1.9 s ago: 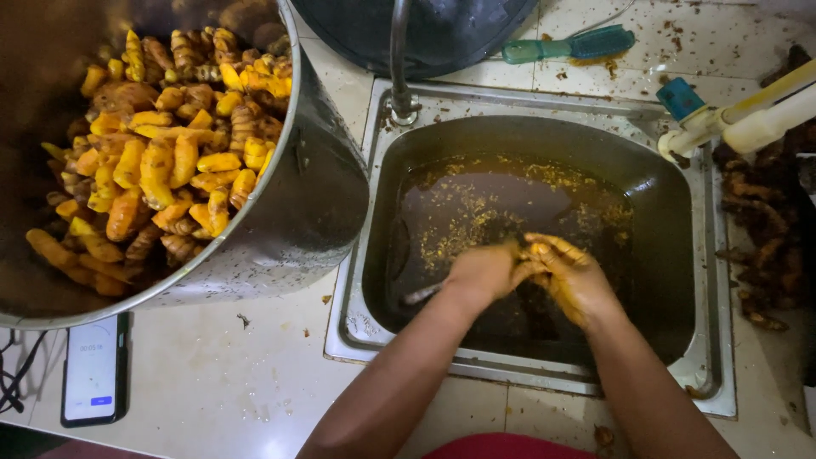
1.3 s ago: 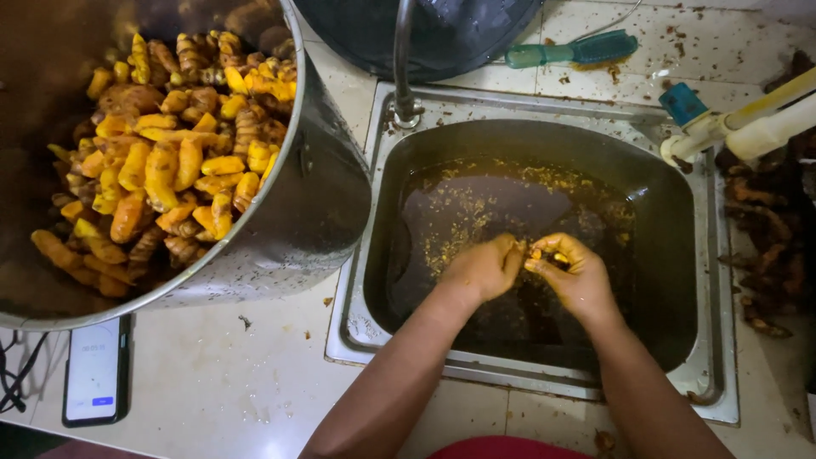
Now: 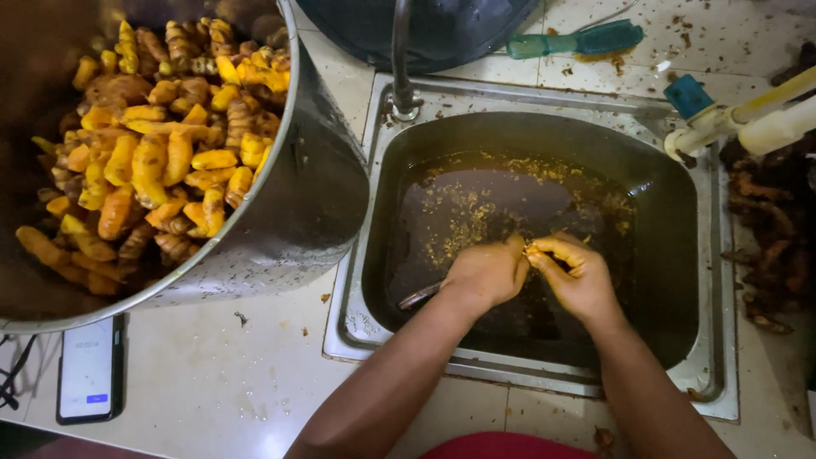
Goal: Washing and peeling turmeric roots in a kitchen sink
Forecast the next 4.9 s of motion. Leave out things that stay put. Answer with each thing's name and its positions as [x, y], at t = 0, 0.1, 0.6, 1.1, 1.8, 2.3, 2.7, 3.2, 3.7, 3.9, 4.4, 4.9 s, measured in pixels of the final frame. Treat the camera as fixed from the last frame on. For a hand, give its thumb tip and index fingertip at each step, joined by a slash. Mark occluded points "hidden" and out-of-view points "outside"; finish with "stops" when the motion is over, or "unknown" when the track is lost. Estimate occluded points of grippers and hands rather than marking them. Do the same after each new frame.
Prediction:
small knife with dark handle: [456, 279] [458, 279] [456, 282] [459, 281] [439, 284] [347, 284] [121, 283] [413, 334] [424, 334] [419, 304] [446, 228] [458, 245]
partly peeled turmeric root: [530, 250] [530, 250] [530, 250] [532, 252] [550, 263] [425, 207] hidden hidden hidden hidden hidden hidden
small peeled turmeric piece: hidden hidden hidden hidden hidden [567, 274] [605, 286] [406, 111] hidden hidden hidden hidden
left hand: [529, 260]/[516, 255] [527, 260]/[514, 255] [528, 264]/[514, 259] [532, 268]/[518, 259] [530, 265]/[529, 236] [453, 219]/[452, 212] outside [439, 263]/[448, 264] [432, 342]/[448, 330] [423, 303]/[445, 292] [458, 230]/[449, 226] [464, 252]/[459, 244]
right hand: [529, 260]/[531, 249] [530, 258]/[531, 248] [530, 257]/[532, 250] [535, 253]/[535, 245] [553, 253]/[547, 261] [569, 289]/[557, 254] [631, 283]/[577, 255] [430, 110]/[374, 96] [503, 156]/[491, 152] [520, 228]/[524, 214] [519, 295]/[545, 306] [555, 270]/[534, 286]

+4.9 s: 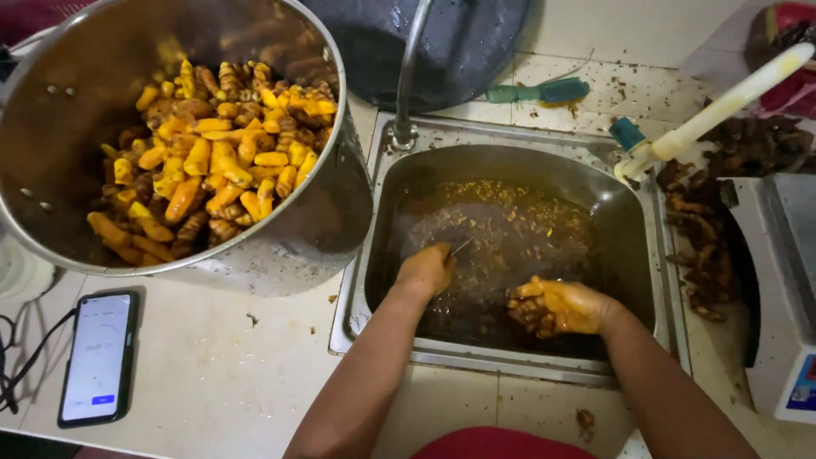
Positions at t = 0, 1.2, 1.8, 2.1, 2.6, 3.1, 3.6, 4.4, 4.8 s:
small knife with dark handle: [447, 258] [456, 252] [486, 258] [477, 258] [460, 260] [464, 250] [465, 250] [483, 258] [466, 273]
handful of small turmeric pieces: [532, 310] [526, 285] [511, 280] [511, 278] [515, 266] [515, 261] [511, 266] [516, 265] [517, 276]
left hand: [454, 262]/[449, 258] [464, 257]/[459, 255] [501, 272]/[495, 250] [450, 269]/[449, 259] [489, 241]/[485, 246] [490, 238]/[486, 240] [494, 245]/[488, 245] [496, 262]/[487, 259] [510, 267]/[489, 262]
right hand: [532, 278]/[515, 294] [536, 250]/[508, 265] [515, 250]/[488, 268] [502, 286]/[502, 265] [516, 252]/[502, 239] [530, 241]/[511, 241] [502, 257]/[501, 247] [516, 250]/[508, 239] [515, 257]/[510, 253]

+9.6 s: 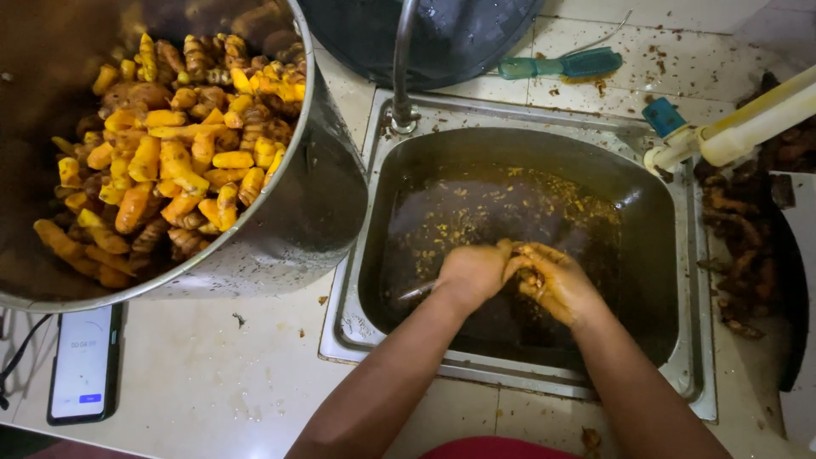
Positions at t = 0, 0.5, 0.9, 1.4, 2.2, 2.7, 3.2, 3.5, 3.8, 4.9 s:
small knife with dark handle: [459, 275] [463, 271] [459, 273] [457, 278] hidden hidden hidden hidden [487, 301] [520, 309]
handful of small turmeric pieces: [528, 274] [528, 272] [530, 271] [526, 274] [537, 286] [558, 269] [551, 288] [546, 301] [559, 302] [563, 305]
left hand: [520, 262]/[502, 255] [516, 263]/[500, 253] [524, 262]/[505, 256] [521, 266]/[503, 266] [515, 280]/[511, 271] [385, 269]/[356, 232] [426, 201]/[418, 176] [511, 269]/[499, 259] [568, 298]/[539, 279] [556, 310]/[563, 274]
right hand: [526, 251]/[520, 248] [528, 250]/[520, 247] [531, 248]/[524, 248] [526, 253]/[520, 252] [528, 266]/[534, 256] [529, 276]/[505, 262] unknown

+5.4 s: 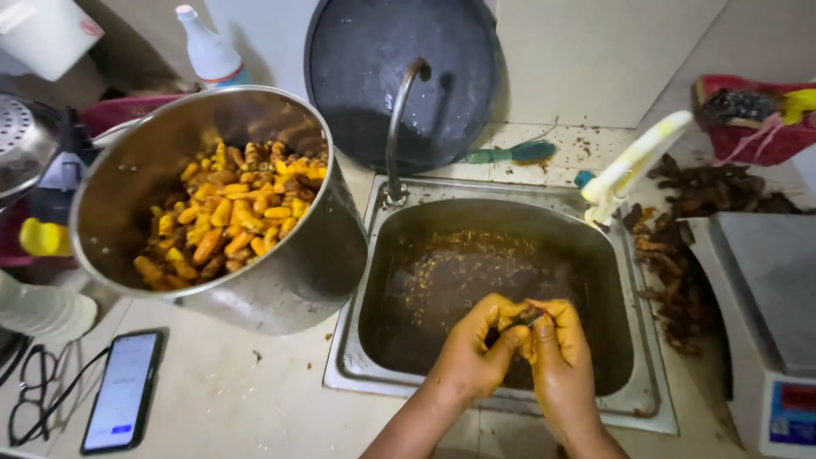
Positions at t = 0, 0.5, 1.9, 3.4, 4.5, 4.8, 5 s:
small knife with dark handle: [505, 328] [625, 437] [685, 400] [516, 363] [499, 368] [506, 369] [507, 360]
handful of small turmeric pieces: [533, 326] [667, 379] [702, 409] [559, 365] [546, 355] [554, 363] [552, 365]
left hand: [521, 330]/[518, 325] [660, 370]/[651, 371] [695, 409]/[697, 382] [549, 372]/[524, 365] [544, 359]/[527, 354] [551, 368]/[527, 352] [550, 363]/[523, 353]
right hand: [543, 321]/[532, 312] [680, 386]/[675, 369] [716, 388]/[681, 370] [571, 356]/[551, 340] [563, 338]/[542, 327] [569, 347]/[555, 338] [572, 344]/[555, 330]

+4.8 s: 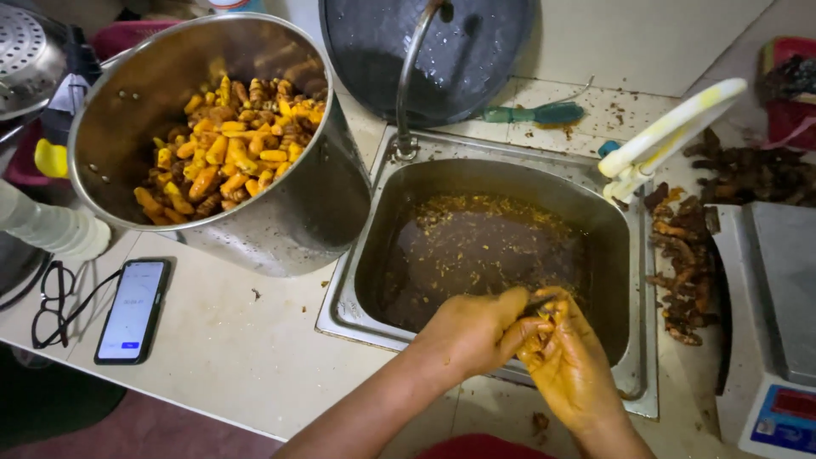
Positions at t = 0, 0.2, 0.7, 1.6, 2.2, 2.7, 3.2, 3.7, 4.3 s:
small knife with dark handle: [491, 324] [493, 316] [499, 314] [494, 280] [492, 285] [491, 272] [514, 281] [528, 304] [646, 312]
handful of small turmeric pieces: [542, 324] [540, 326] [547, 321] [546, 286] [546, 282] [545, 279] [557, 280] [563, 319] [665, 331]
left hand: [537, 328]/[516, 310] [535, 323]/[511, 310] [537, 320]/[517, 316] [532, 282]/[507, 281] [540, 289]/[506, 276] [540, 286]/[506, 266] [533, 290]/[548, 235] [562, 307]/[570, 278] [679, 315]/[677, 302]
right hand: [560, 311]/[548, 300] [563, 308]/[549, 292] [567, 303]/[550, 299] [571, 268]/[562, 269] [567, 277]/[552, 256] [558, 279]/[551, 255] [566, 275]/[552, 247] [577, 301]/[565, 295] [673, 316]/[675, 327]

